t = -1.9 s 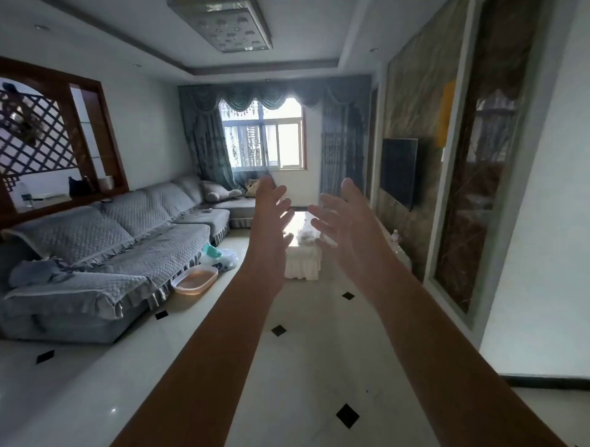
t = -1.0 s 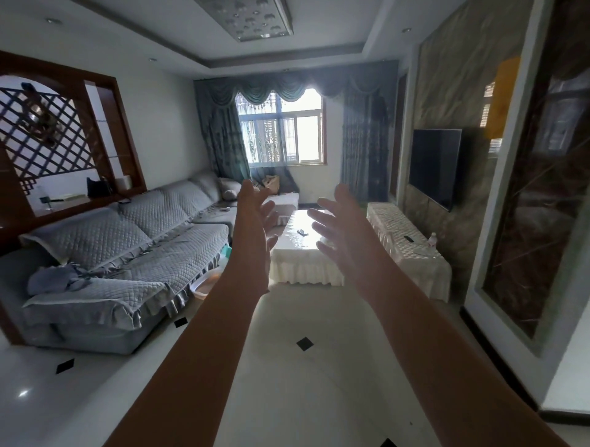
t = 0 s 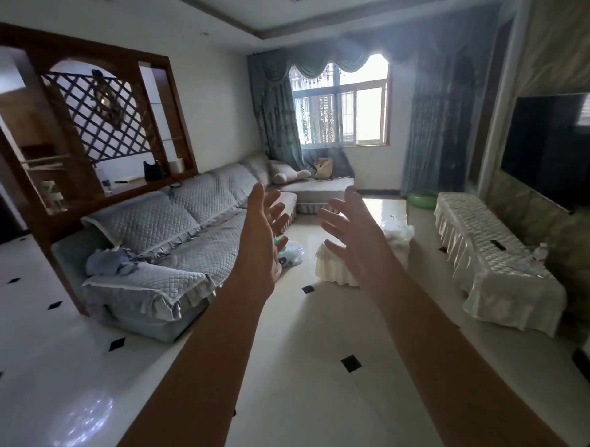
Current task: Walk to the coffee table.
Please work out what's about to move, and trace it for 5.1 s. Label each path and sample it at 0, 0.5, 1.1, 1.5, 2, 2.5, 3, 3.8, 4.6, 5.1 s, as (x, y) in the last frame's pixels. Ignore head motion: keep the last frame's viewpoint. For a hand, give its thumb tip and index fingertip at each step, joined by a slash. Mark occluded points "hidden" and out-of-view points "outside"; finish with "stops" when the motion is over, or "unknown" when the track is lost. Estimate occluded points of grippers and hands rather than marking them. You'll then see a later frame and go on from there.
left hand: (258, 186)/(283, 189) (252, 172)/(270, 174) (240, 158)/(255, 159) (255, 169)/(267, 172) (251, 164)/(261, 166) (252, 157)/(260, 160) (263, 156)/(272, 158) (267, 150)/(272, 153) (286, 143)/(293, 145) (299, 141)/(305, 144)
right hand: (344, 191)/(326, 197) (303, 172)/(291, 181) (269, 155)/(264, 162) (279, 166)/(275, 173) (275, 162)/(271, 166) (273, 158)/(270, 161) (279, 157)/(277, 161) (280, 153)/(276, 157) (297, 144)/(296, 148) (309, 142)/(308, 145)

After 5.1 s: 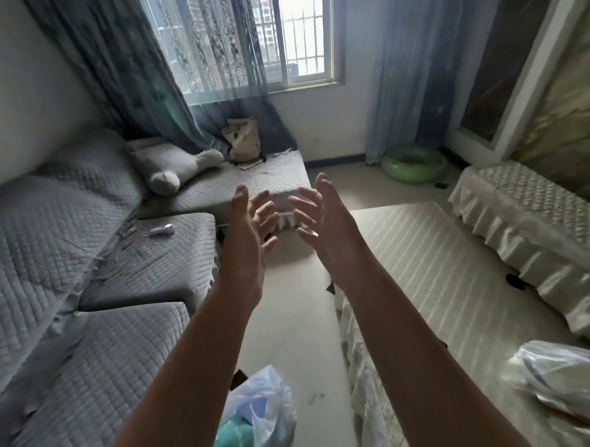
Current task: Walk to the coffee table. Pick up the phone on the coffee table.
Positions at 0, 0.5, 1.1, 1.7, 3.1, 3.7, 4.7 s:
left hand: (241, 186)/(274, 186) (309, 132)/(332, 136) (377, 108)/(401, 118) (434, 102)/(459, 115) (462, 160)/(477, 177) (470, 196)/(478, 214) (455, 297)/(453, 310)
right hand: (315, 179)/(294, 188) (355, 133)/(345, 143) (430, 115)/(422, 127) (517, 121)/(497, 135) (513, 191)/(507, 204) (519, 232)/(511, 241) (479, 310)/(469, 312)

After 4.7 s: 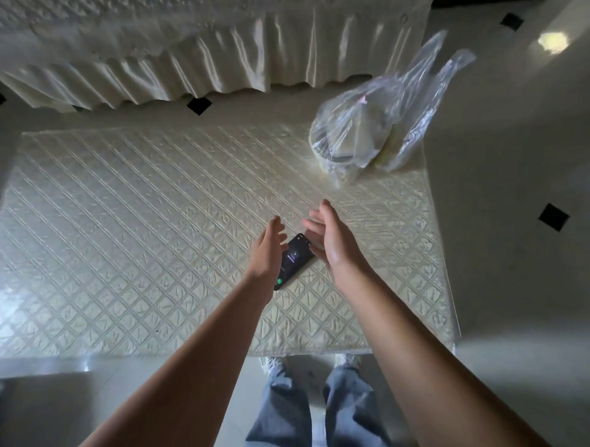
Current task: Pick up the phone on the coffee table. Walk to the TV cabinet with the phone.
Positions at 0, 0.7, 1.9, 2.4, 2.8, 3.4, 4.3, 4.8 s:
black smartphone: (292, 260) (297, 253) (295, 247) (289, 174) outside hidden hidden hidden
left hand: (275, 218)/(286, 224) (298, 248)/(296, 257) (312, 252)/(293, 237) (304, 165)/(301, 161) unknown
right hand: (322, 199)/(306, 208) (325, 214)/(313, 220) (343, 215)/(329, 219) (368, 103)/(336, 119) unknown

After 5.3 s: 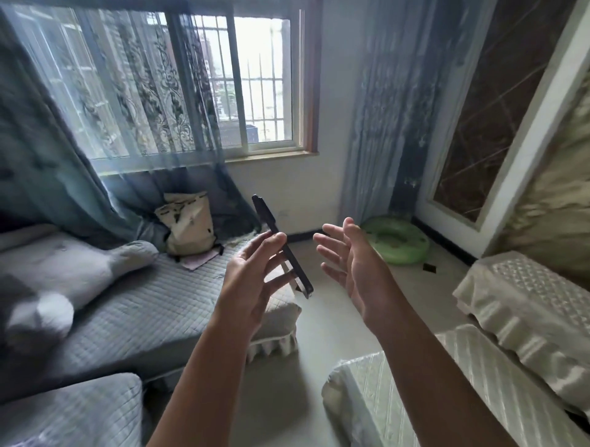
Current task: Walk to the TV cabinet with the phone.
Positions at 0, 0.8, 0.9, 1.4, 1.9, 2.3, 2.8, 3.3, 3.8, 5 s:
black smartphone: (283, 246) (305, 167) (307, 160) (317, 134) (370, 132) (423, 134) (483, 134) (552, 137) outside outside
left hand: (287, 241)/(286, 236) (302, 170)/(295, 175) (304, 164)/(296, 169) (320, 139)/(316, 141) (375, 139)/(377, 142) (427, 139)/(429, 143) (488, 138)/(491, 143) (557, 136)/(569, 146) outside outside
right hand: (342, 220)/(317, 225) (329, 161)/(313, 168) (330, 156)/(316, 162) (340, 135)/(331, 139) (394, 135)/(388, 139) (448, 136)/(442, 139) (509, 136)/(503, 139) (571, 141)/(573, 144) outside outside

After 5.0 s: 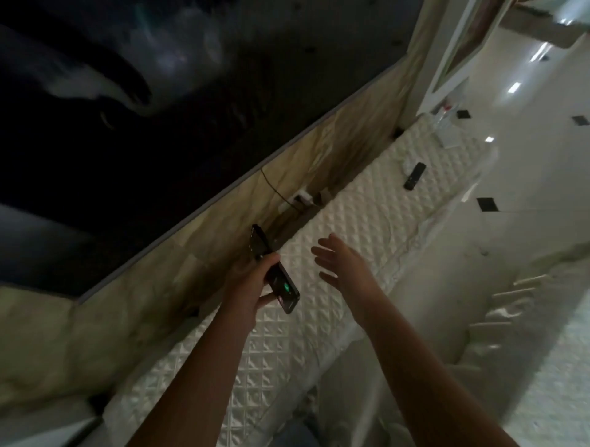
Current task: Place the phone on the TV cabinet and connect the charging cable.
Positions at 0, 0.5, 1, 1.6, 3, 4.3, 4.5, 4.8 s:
black smartphone: (275, 269) (273, 316) (275, 331) stops
white charging cable: hidden (304, 296) (304, 296) (304, 296) (318, 328) stops
left hand: (278, 258)/(270, 258) (281, 309)/(264, 315) (283, 326)/(254, 332) (250, 390)/(244, 394) (279, 336)/(260, 345) (290, 329)/(259, 333) stops
right hand: (330, 235)/(316, 238) (305, 295)/(298, 299) (307, 325)/(301, 331) (282, 337)/(278, 346) (295, 360)/(294, 366) (296, 360)/(293, 362) stops

